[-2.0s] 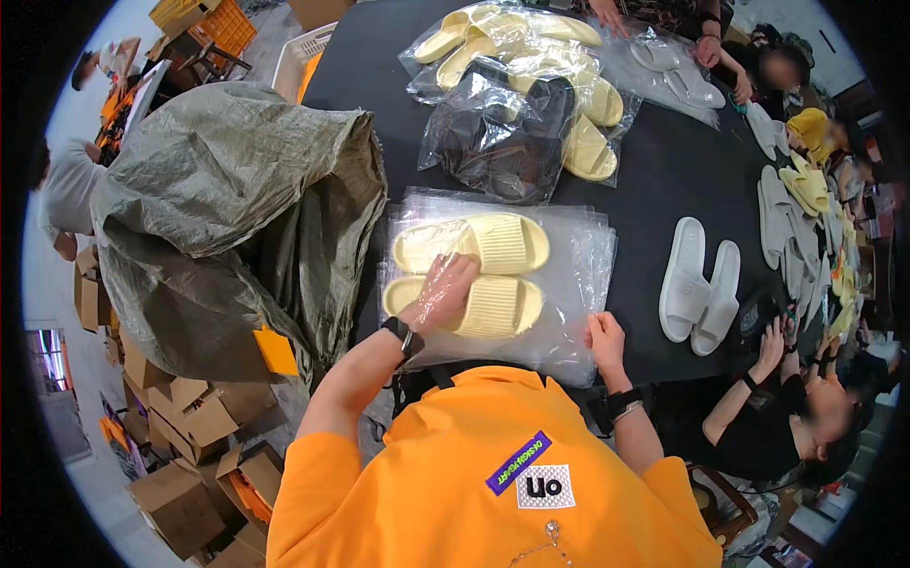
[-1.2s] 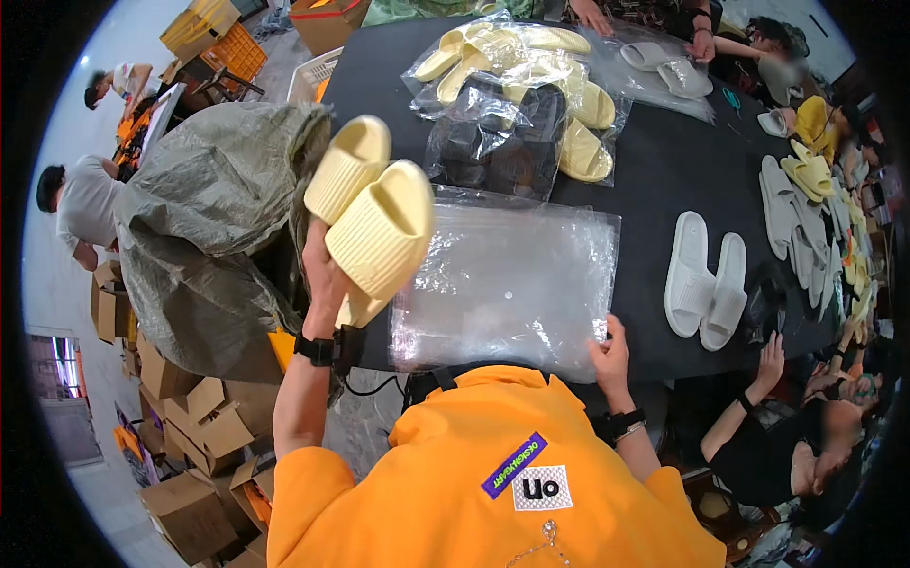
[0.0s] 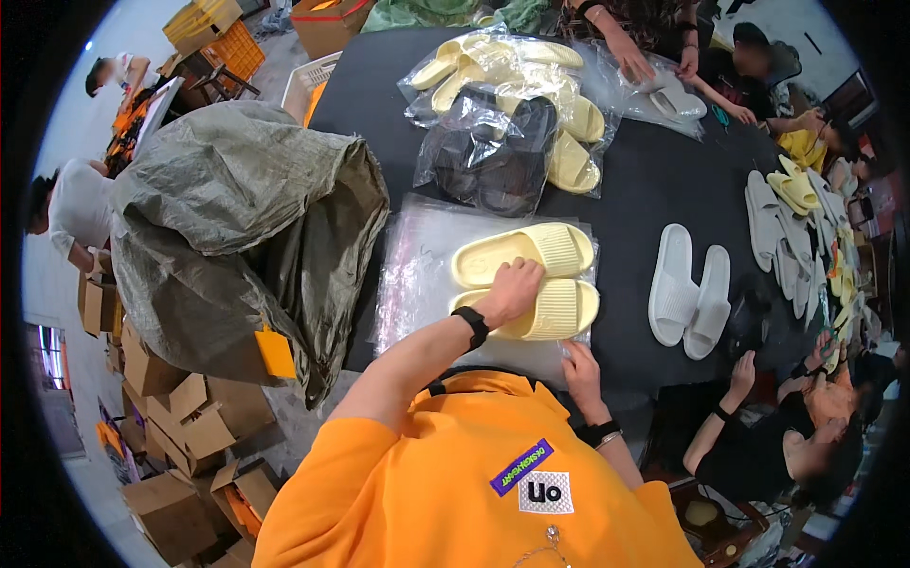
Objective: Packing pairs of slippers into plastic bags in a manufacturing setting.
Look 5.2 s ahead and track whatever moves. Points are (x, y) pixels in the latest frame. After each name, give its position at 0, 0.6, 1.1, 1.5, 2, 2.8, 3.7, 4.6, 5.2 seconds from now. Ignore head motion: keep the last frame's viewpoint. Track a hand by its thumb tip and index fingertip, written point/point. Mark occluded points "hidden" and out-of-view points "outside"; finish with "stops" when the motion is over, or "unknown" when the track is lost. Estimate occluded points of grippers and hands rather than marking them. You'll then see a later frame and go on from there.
pair of pale yellow slippers: (525, 281) (429, 263) (455, 294) (436, 288) (511, 304) (698, 254) (699, 242) stops
large gray-green woven sack: (245, 241) (245, 241) (245, 241) (245, 241) (245, 241) (245, 241) (215, 250) (242, 232) (244, 237)
left hand: (528, 287)/(533, 275) (419, 267)/(421, 256) (455, 310)/(456, 297) (440, 300)/(444, 287) (503, 318)/(514, 311) (431, 273)/(433, 267) (205, 188)/(191, 159) (244, 237)/(245, 250) (402, 288)/(403, 270)
right hand: (568, 358)/(566, 342) (536, 351)/(534, 333) (501, 372)/(507, 331) (509, 358)/(517, 320) (557, 330)/(572, 290) (710, 293)/(721, 293) (577, 298)/(577, 286) (550, 321)/(549, 310) (537, 316)/(534, 311)

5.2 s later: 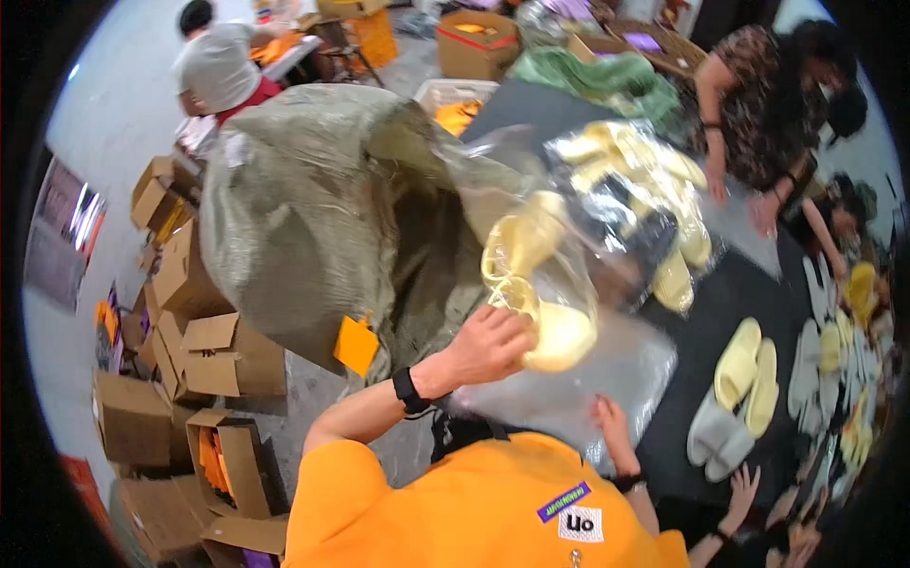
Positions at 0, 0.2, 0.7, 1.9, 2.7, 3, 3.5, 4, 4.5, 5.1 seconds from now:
pair of pale yellow slippers: (535, 284) (554, 352) (543, 323) (576, 368) (580, 371) (573, 368) (569, 366) (562, 366) (548, 367) (489, 357)
clear plastic bag: (529, 263) (557, 352) (543, 331) (566, 370) stops
left hand: (516, 350)/(527, 336) (531, 400)/(543, 394) (496, 332)/(502, 325) (484, 396)/(492, 396) (476, 313)/(475, 292) (484, 362)/(489, 354) (562, 375)/(575, 358) (553, 372)/(561, 363) (547, 368)/(556, 362) (484, 357)/(489, 348)
right hand: (599, 404)/(595, 398) (639, 388)/(618, 376) (632, 357)/(625, 350) (633, 414)/(640, 407) (626, 410)/(634, 398) (627, 410)/(631, 401) (622, 408)/(624, 402) (619, 417)/(618, 418) (630, 399)/(639, 387) (638, 393)/(638, 388)

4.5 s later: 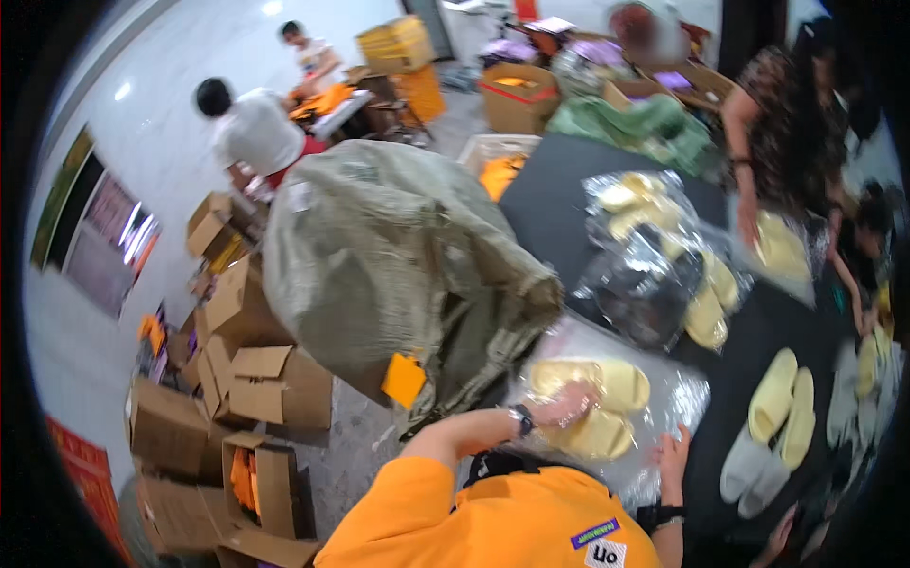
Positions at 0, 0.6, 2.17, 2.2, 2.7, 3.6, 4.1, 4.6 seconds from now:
pair of pale yellow slippers: (586, 406) (515, 402) (591, 359) (601, 360) (646, 405) (647, 407) (723, 437) (820, 407)
left hand: (585, 407)/(593, 401) (526, 396)/(531, 387) (544, 357)/(545, 350) (549, 361)/(550, 353) (629, 415)/(636, 405) (576, 403)/(584, 395) (620, 431)/(634, 425) (588, 417)/(596, 412)
right hand: (665, 438)/(676, 426) (675, 433)/(675, 428) (652, 454)/(665, 440) (652, 458)/(665, 445) (634, 474)/(640, 467) (639, 456)/(658, 435) (658, 450)/(671, 432) (799, 444)/(809, 448)

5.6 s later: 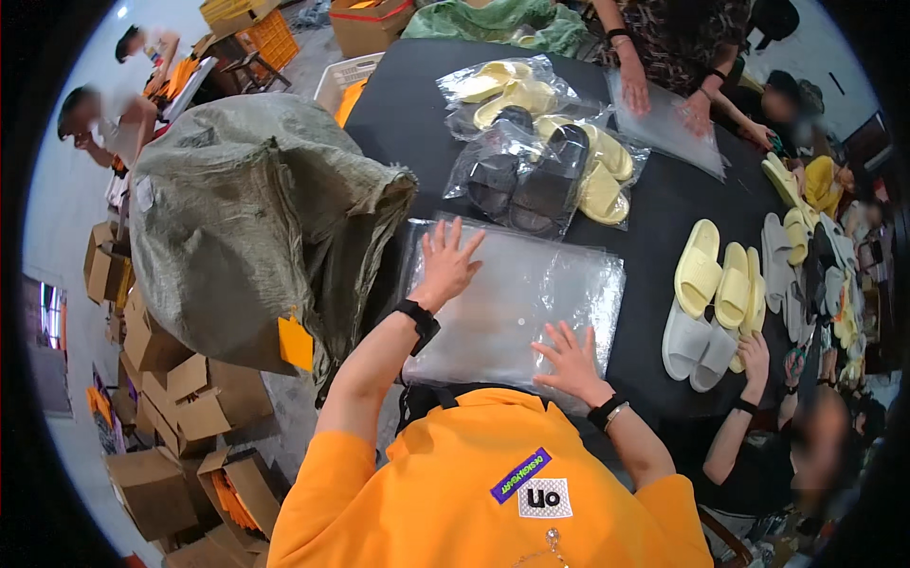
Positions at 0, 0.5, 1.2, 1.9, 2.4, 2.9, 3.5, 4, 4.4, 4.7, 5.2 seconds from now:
pair of pale yellow slippers: hidden hidden (246, 266) (259, 283) (256, 262) (525, 317) (510, 323) (512, 324) (510, 322) (510, 322) (504, 319)
clear plastic bag: hidden hidden (244, 267) (257, 285) (251, 261) (511, 308) (501, 316) (500, 320) (497, 320) (494, 320) (486, 321)
left hand: (479, 267)/(483, 234) (464, 275)/(467, 250) (192, 274)/(174, 272) (247, 284)/(238, 276) (216, 256)/(214, 236) (424, 288)/(435, 257) (417, 324)/(413, 304) (458, 356)/(467, 342) (463, 327)/(457, 285) (457, 318)/(451, 298) (459, 287)/(460, 273)
right hand: (536, 378)/(536, 348) (516, 382)/(515, 351) (519, 380)/(516, 348) unknown

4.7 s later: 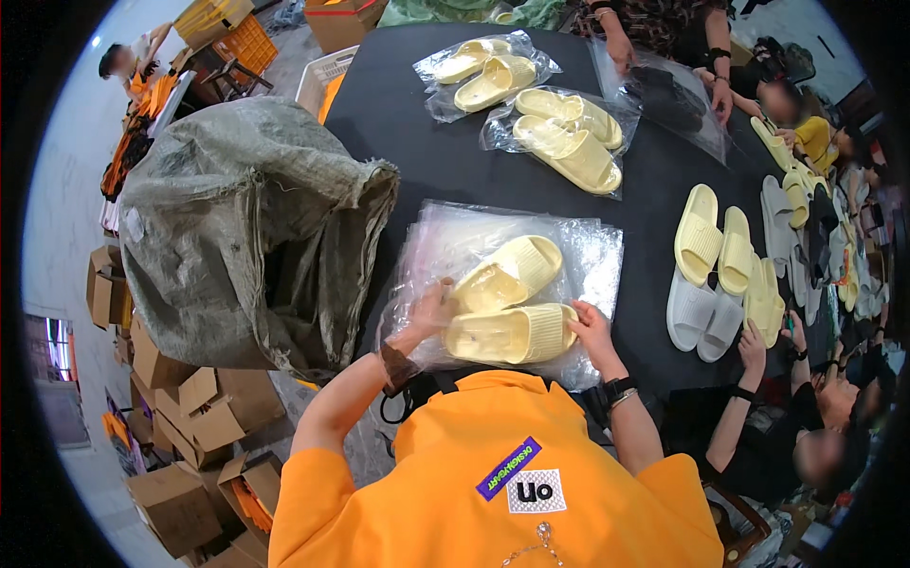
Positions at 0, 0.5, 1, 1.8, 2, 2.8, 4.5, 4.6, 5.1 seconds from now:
pair of pale yellow slippers: (509, 302) (503, 299) (498, 301) (397, 307) (344, 282) (470, 261) (466, 305) (474, 301) (515, 288)
left hand: (455, 302)/(447, 283) (454, 271)/(453, 257) (500, 309)/(517, 289) (401, 316)/(403, 296) (329, 277)/(328, 262) (478, 265)/(482, 253) (474, 311)/(480, 297) (483, 309)/(487, 294) (519, 292)/(522, 283)
right hand: (569, 319)/(570, 305) (564, 320)/(568, 298) (560, 315)/(564, 298) (584, 314)/(581, 320) (599, 316)/(596, 321) (580, 318)/(584, 316) (577, 327)/(581, 312) (582, 331)/(583, 317) (599, 340)/(598, 325)

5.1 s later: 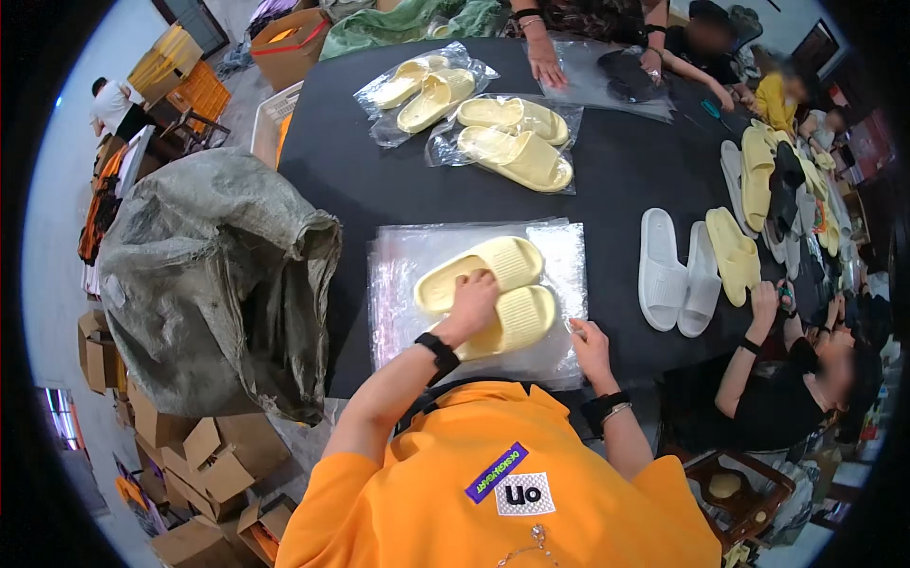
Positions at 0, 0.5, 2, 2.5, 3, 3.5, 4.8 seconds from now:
pair of pale yellow slippers: (485, 298) (409, 287) (461, 303) (517, 274) (706, 223) stops
left hand: (487, 302)/(490, 292) (414, 290)/(411, 267) (465, 309)/(474, 291) (466, 301)/(462, 264) (453, 321)/(451, 290) (429, 353)/(421, 319) (195, 364)/(190, 362)
right hand: (575, 335)/(572, 321) (513, 340)/(515, 318) (511, 333)/(515, 282) (560, 294)/(564, 280) (644, 273)/(668, 254) (535, 350)/(549, 316) (514, 365)/(517, 331)

